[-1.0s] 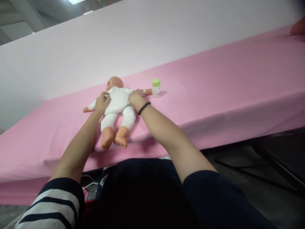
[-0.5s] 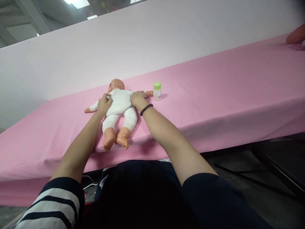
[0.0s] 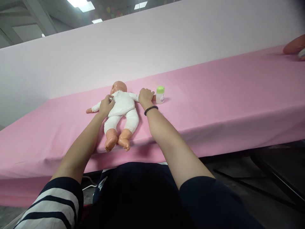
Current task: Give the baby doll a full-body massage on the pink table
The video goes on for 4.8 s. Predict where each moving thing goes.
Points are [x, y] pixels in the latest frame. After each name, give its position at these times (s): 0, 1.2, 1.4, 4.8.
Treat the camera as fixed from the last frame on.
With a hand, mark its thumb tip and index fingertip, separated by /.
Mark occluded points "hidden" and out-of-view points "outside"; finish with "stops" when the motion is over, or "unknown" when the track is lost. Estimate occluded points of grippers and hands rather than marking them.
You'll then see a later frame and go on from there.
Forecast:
left hand: [112, 101]/[114, 98] [113, 101]/[113, 96] [115, 101]/[116, 94] [106, 107]/[101, 105]

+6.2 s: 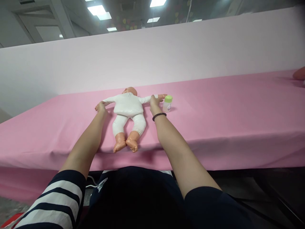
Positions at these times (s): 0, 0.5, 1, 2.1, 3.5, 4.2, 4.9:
right hand: [152, 96]/[157, 97] [150, 98]/[152, 98] [148, 97]/[155, 97] [139, 100]/[138, 100] stops

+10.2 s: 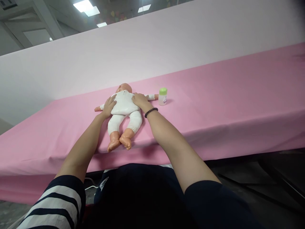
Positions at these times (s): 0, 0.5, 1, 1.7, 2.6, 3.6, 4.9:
right hand: [134, 96]/[134, 97] [134, 97]/[134, 97] [134, 97]/[134, 97] [134, 97]/[134, 97] [135, 98]/[134, 98] [133, 97]/[133, 98] [126, 97]/[131, 95]

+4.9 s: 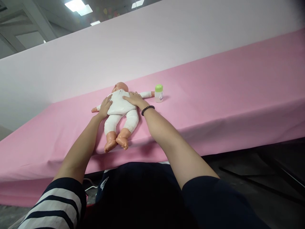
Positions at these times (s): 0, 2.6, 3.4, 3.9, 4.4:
left hand: [111, 101]/[112, 95] [101, 96]/[96, 95] [107, 97]/[101, 94] unknown

